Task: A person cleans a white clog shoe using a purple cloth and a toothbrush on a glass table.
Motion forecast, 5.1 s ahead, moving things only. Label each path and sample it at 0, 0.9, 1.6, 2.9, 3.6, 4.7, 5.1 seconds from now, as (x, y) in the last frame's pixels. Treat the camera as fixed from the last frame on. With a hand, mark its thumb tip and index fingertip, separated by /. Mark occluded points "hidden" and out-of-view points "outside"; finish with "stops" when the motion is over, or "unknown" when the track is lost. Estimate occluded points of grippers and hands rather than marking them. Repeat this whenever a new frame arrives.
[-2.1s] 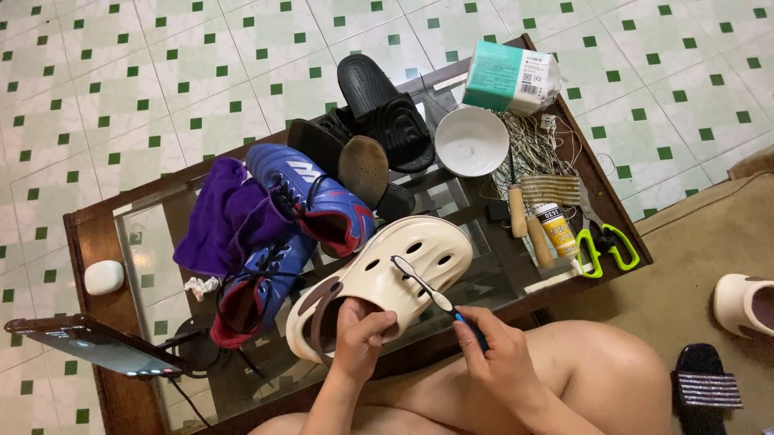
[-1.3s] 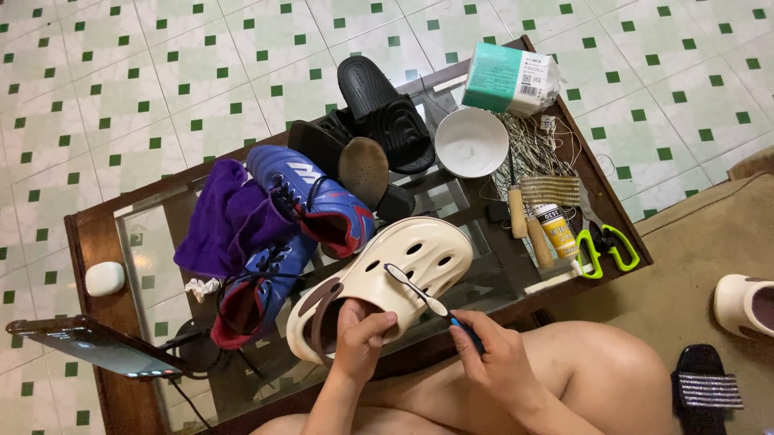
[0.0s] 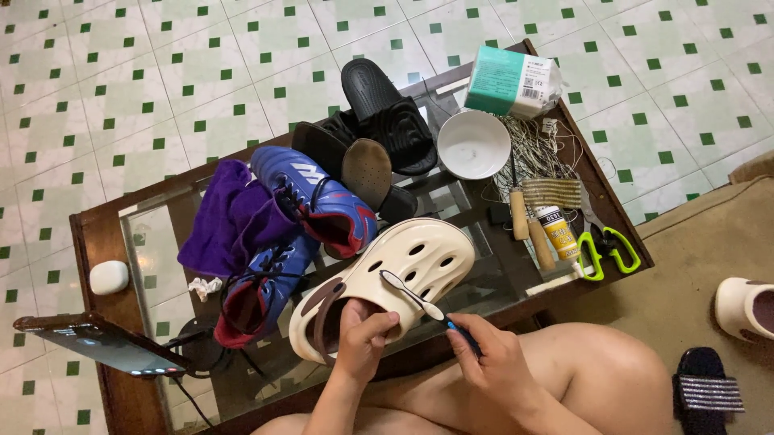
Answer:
blue and white toothbrush: (433, 311) (441, 303) (438, 311) (464, 293) (476, 285) (443, 312) (448, 296)
left hand: (396, 314)/(390, 313) (396, 314)/(393, 302) (396, 313)/(395, 301) (395, 312)/(398, 289) (395, 313)/(398, 290) (396, 313)/(391, 305) (396, 312)/(396, 292)
right hand: (454, 336)/(451, 319) (461, 326)/(458, 306) (467, 326)/(463, 303) (481, 319)/(478, 295) (492, 312)/(486, 291) (464, 334)/(459, 311) (470, 318)/(465, 295)

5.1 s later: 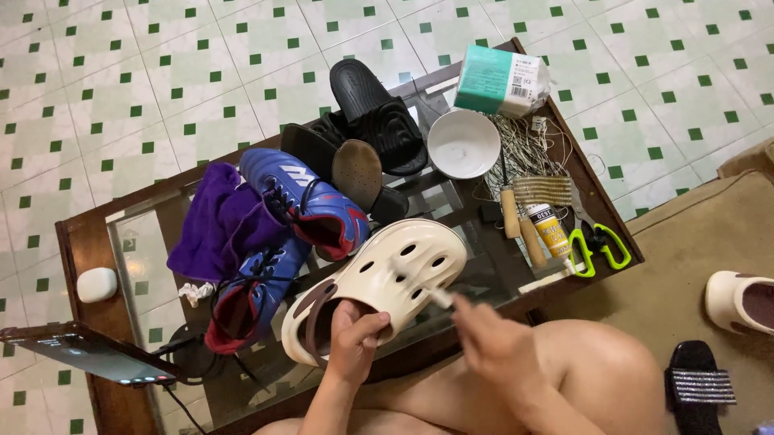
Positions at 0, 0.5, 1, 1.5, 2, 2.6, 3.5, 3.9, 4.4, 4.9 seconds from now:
blue and white toothbrush: (440, 297) (440, 293) (473, 276) (472, 277) (465, 282) (459, 288) (449, 297) (443, 303) (440, 306) (438, 308)
left hand: (388, 314)/(388, 294) (387, 314)/(390, 288) (387, 315)/(389, 291) (387, 314)/(390, 286) (387, 314)/(390, 286) (386, 314)/(388, 277) (387, 315)/(387, 286) (387, 316)/(388, 285) (385, 316)/(386, 290) (387, 314)/(388, 293)
right hand: (463, 319)/(457, 296) (459, 316)/(454, 293) (485, 302)/(485, 285) (483, 306)/(484, 289) (477, 309)/(476, 291) (473, 313)/(470, 295) (465, 320)/(461, 305) (461, 324)/(454, 307) (458, 326)/(451, 308) (456, 329)/(449, 311)

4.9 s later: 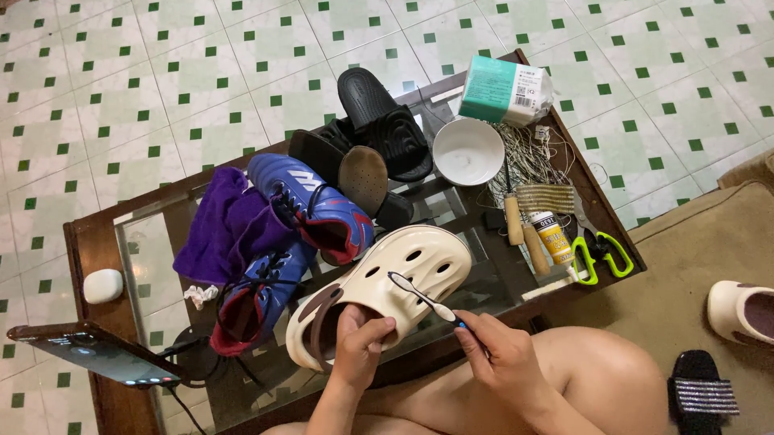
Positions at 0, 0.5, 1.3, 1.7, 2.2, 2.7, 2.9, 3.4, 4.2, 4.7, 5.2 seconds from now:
blue and white toothbrush: (443, 312) (442, 314) (444, 312) (449, 309) (443, 317) (479, 292) (457, 317) (450, 315) (431, 332) (461, 301) (472, 296)
left hand: (392, 318)/(393, 297) (391, 319)/(393, 294) (360, 401)/(345, 352) unknown
right hand: (461, 333)/(454, 315) (458, 333)/(453, 316) (462, 332)/(456, 314) (469, 329)/(463, 313) (465, 335)/(461, 314) (488, 322)/(485, 299) (480, 336)/(469, 318) (475, 337)/(464, 317) (455, 348)/(445, 329) (480, 335)/(468, 313) (487, 328)/(475, 304)

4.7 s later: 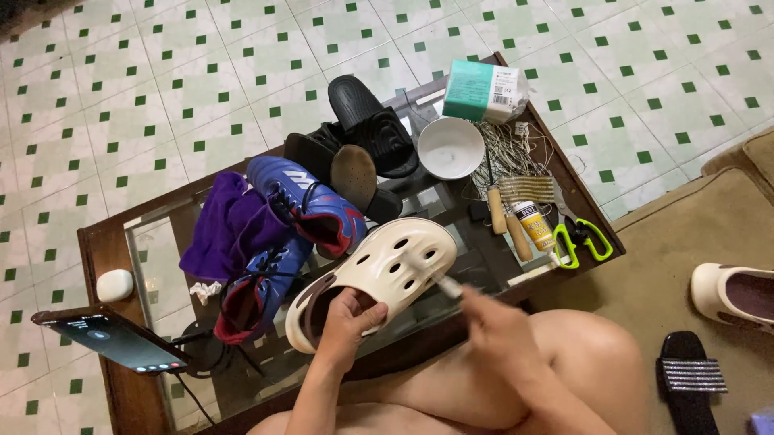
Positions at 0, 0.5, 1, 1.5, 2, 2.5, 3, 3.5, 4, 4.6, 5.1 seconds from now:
blue and white toothbrush: (449, 286) (459, 281) (439, 291) (429, 285) (454, 268) (464, 271) (468, 276) (450, 297) (436, 316) (450, 296) (468, 286)
right hand: (468, 317)/(456, 297) (474, 310)/(462, 288) (463, 311)/(452, 289) (451, 305)/(442, 286) (470, 296)/(462, 274) (475, 296)/(472, 276) (479, 302)/(475, 281) (468, 321)/(461, 300) (458, 333)/(449, 311) (465, 324)/(459, 304) (477, 314)/(474, 291)

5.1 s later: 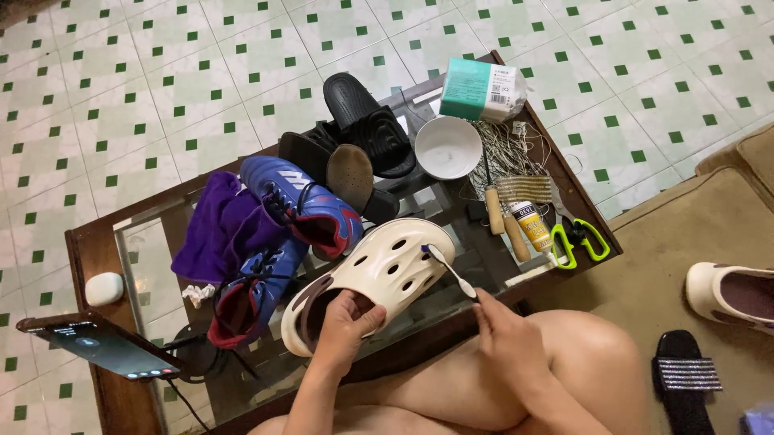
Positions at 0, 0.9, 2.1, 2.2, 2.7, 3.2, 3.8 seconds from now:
blue and white toothbrush: (466, 288) (461, 290) (440, 321) (462, 295) (428, 326) (459, 281) (432, 304)
right hand: (475, 315)/(472, 292) (474, 317)/(470, 295) (459, 339)/(457, 330) (468, 324)/(469, 303) (453, 339)/(445, 316) (466, 311)/(458, 294) (451, 325)/(443, 310)

